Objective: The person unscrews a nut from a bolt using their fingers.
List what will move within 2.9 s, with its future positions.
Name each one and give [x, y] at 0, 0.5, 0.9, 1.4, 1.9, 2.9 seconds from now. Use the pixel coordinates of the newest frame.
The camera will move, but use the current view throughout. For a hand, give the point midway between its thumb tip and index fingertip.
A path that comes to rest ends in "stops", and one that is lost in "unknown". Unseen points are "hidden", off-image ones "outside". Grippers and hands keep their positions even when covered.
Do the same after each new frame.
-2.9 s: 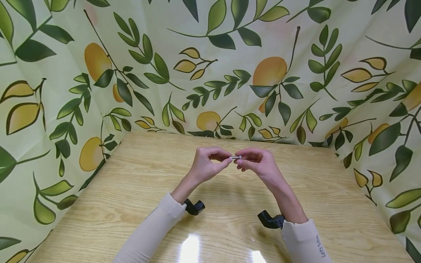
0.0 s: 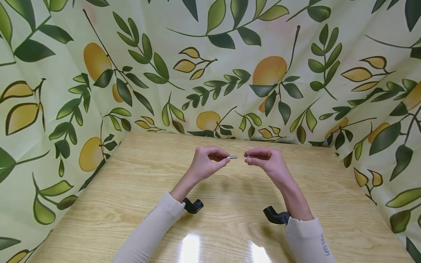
silver metal bolt: [232, 157] [227, 160] [223, 163] [219, 170] stops
left hand: [232, 160] [227, 161] [224, 165] [221, 171] [218, 172] [217, 173]
right hand: [248, 157] [251, 158] [255, 158] [256, 158] [255, 158] [245, 176]

